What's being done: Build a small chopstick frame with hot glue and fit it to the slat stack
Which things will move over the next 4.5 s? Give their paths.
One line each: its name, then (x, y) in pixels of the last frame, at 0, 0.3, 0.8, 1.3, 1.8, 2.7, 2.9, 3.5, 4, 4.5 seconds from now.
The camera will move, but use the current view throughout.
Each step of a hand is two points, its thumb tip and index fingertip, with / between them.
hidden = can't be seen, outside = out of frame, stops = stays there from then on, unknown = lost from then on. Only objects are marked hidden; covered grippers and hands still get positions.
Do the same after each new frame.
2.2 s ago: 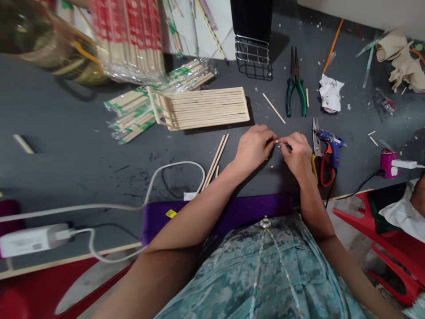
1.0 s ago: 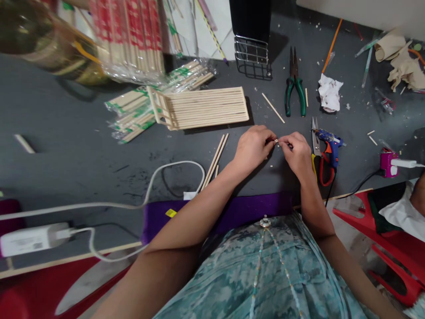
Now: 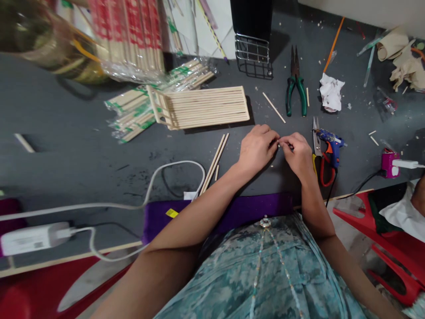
right hand: (282, 141)/(278, 144) (282, 142)/(278, 144) (291, 140)/(285, 141) (284, 140)/(280, 142) (284, 140)/(280, 142) (282, 143)/(280, 146) stops

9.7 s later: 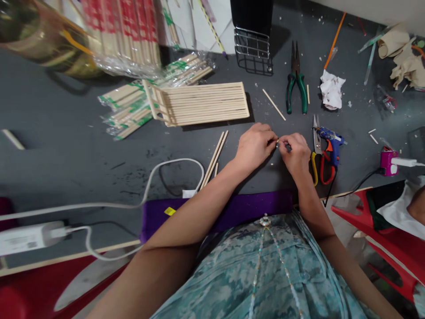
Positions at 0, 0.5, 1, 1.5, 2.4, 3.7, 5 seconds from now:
right hand: (282, 141)/(278, 145) (282, 142)/(278, 144) (281, 141)/(278, 144) (283, 142)/(278, 144) (277, 148)/(276, 148) (284, 139)/(279, 140) (283, 144)/(280, 144)

